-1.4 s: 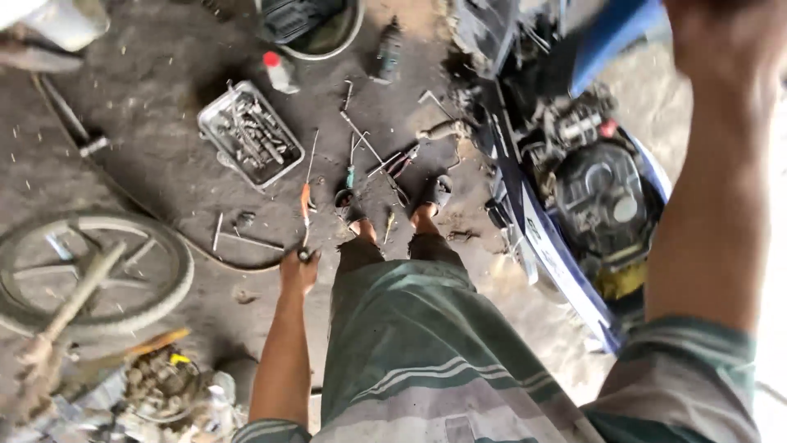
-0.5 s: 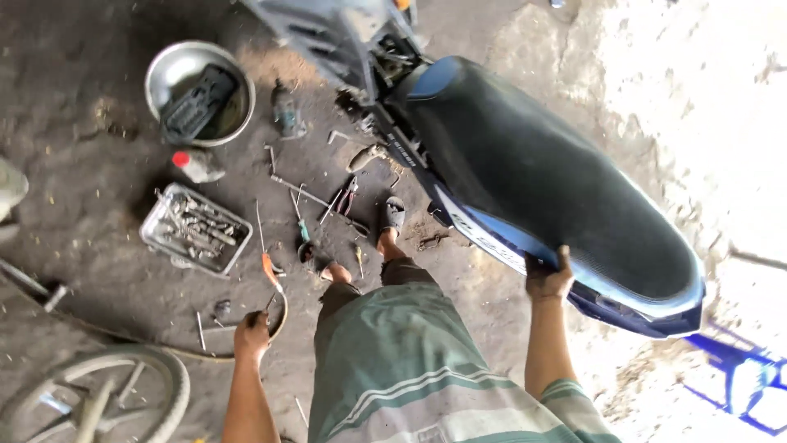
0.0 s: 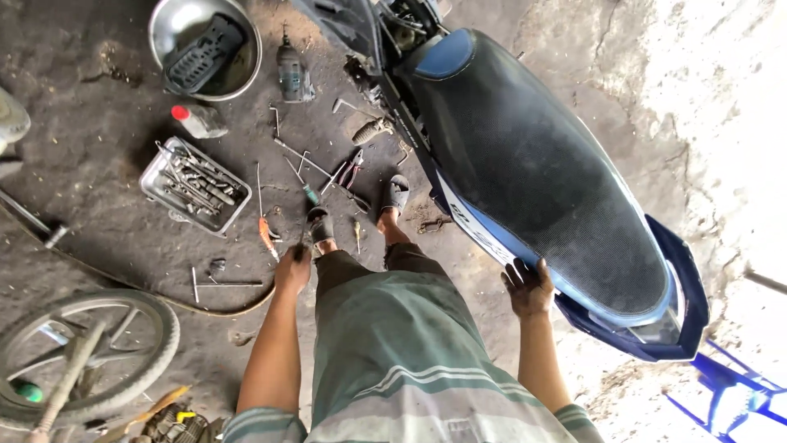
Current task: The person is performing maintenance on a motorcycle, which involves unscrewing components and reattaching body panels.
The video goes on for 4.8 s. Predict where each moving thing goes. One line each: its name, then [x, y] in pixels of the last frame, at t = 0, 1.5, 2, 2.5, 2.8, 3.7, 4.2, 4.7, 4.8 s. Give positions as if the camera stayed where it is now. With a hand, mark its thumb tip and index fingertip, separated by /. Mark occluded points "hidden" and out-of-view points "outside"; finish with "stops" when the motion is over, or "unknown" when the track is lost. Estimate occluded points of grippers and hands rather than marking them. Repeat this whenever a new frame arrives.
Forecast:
black and blue motorcycle seat: [541, 185] [565, 198] stops
left hand: [308, 248]/[303, 252] [650, 277]/[652, 265] [666, 278]/[659, 262] [739, 247]/[731, 247] [731, 236]/[705, 253] [769, 81]/[741, 84] outside outside outside

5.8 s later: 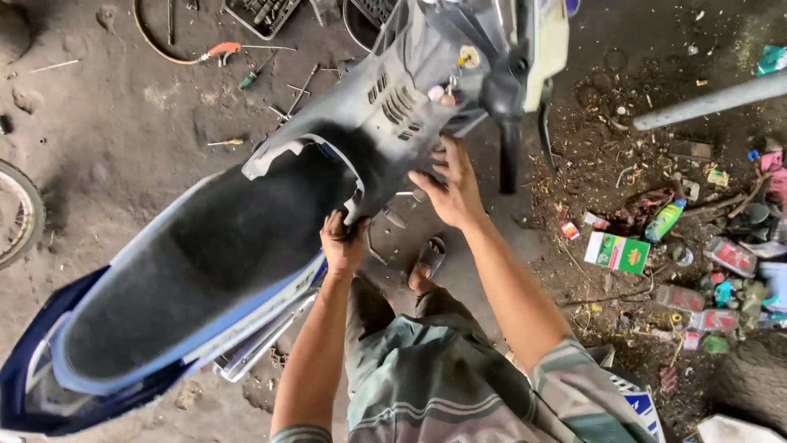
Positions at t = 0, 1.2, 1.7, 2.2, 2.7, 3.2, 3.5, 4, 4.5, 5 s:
dark gray vented center cover panel: [375, 129] [370, 85] [370, 115] [388, 116] [389, 123] [386, 122] [388, 98] [386, 105] [353, 85] [365, 91]
left hand: [368, 221]/[353, 224] [298, 97]/[299, 116] [307, 93]/[303, 112] [335, 89]/[327, 108] [336, 107]/[323, 129] [329, 111]/[320, 126] [372, 107]/[361, 84] [364, 120]/[360, 97] [256, 147]/[261, 148] [281, 156]/[283, 144]
right hand: [414, 177]/[441, 142] [428, 105]/[431, 113] [387, 186]/[399, 178] [391, 165]/[410, 167] [408, 178]/[394, 190] [399, 169]/[383, 181] [397, 142]/[415, 142] [374, 140]/[410, 135] [336, 118]/[342, 95] [327, 125]/[328, 113]

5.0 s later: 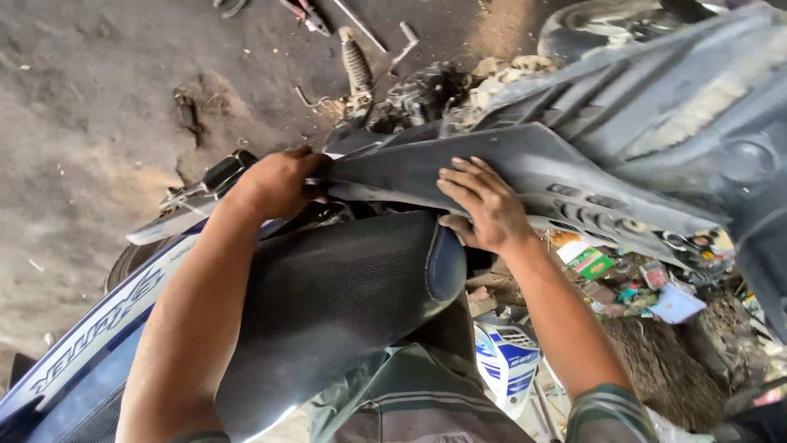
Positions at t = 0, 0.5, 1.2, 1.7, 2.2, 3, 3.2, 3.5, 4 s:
dark gray vented center cover panel: [516, 172] [496, 178] [475, 188] [465, 177] [459, 174] [449, 181] [452, 187] [467, 195] [469, 174]
left hand: [325, 195]/[327, 161] [321, 195]/[322, 161] [311, 203]/[316, 167] [304, 206]/[302, 165] [308, 176]/[304, 163] [270, 188]/[243, 191] [279, 213]/[242, 220] [290, 236]/[244, 233] [343, 213]/[340, 202]
right hand: [435, 219]/[437, 180] [529, 272]/[522, 263] [475, 265]/[453, 247] [460, 260]/[434, 245] [451, 246]/[427, 234] [404, 277]/[402, 265] [422, 296]/[450, 281] [475, 239]/[464, 236] [484, 260]/[481, 251]

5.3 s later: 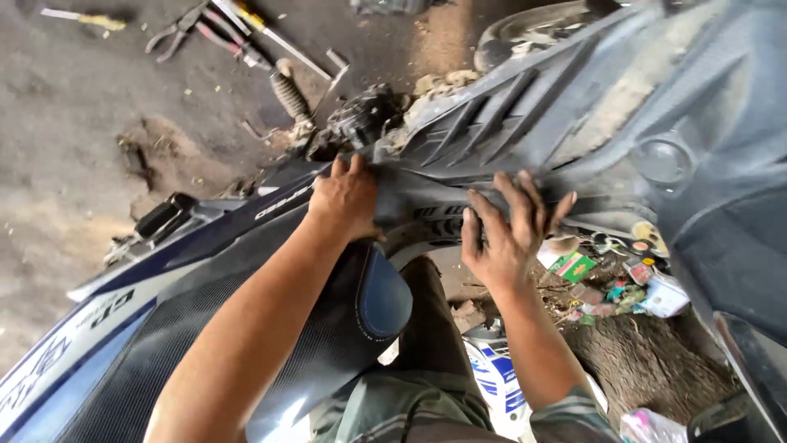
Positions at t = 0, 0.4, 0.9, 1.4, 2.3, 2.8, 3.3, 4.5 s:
dark gray vented center cover panel: [412, 203] [398, 199] [406, 208] [394, 202] [438, 271] [424, 263] [391, 260] [393, 321]
left hand: [382, 243]/[367, 181] [376, 239]/[373, 180] [378, 234]/[356, 179] [357, 214]/[327, 167] [395, 287]/[366, 266] unknown
right hand: [462, 209]/[463, 195] [407, 220]/[417, 181] [468, 217]/[483, 185] [435, 195]/[451, 160] [485, 252]/[493, 236] [442, 242]/[436, 231] [439, 241]/[442, 242] [322, 374]/[347, 410]

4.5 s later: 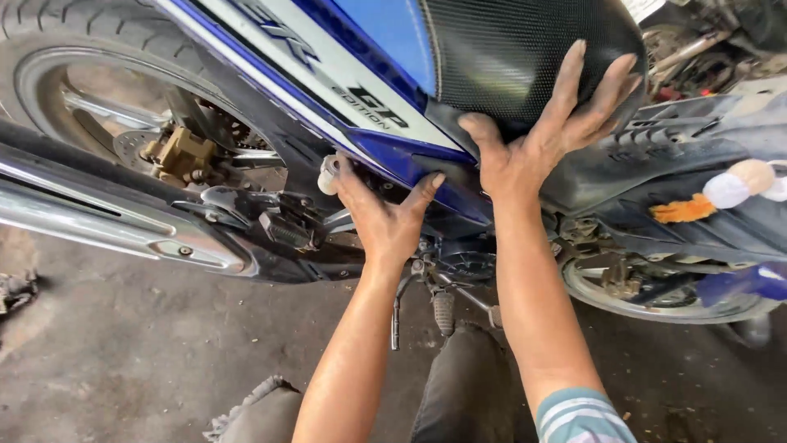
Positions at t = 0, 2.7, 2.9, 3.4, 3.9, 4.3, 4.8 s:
black and blue motorcycle seat: [504, 55] outside outside stops
dark gray vented center cover panel: [603, 166] [603, 166] [603, 166] [553, 145] [562, 111] [573, 107] [616, 95]
left hand: [436, 180]/[338, 153] [371, 53]/[363, 27] [401, 110]/[387, 84] [417, 152]/[401, 164] [406, 148]/[383, 165] [420, 143]/[424, 171] [548, 78]/[491, 51]
right hand: [465, 126]/[577, 57] outside outside [447, 171]/[447, 148] [459, 153]/[461, 106] [462, 150]/[469, 103] [642, 313]/[634, 309]

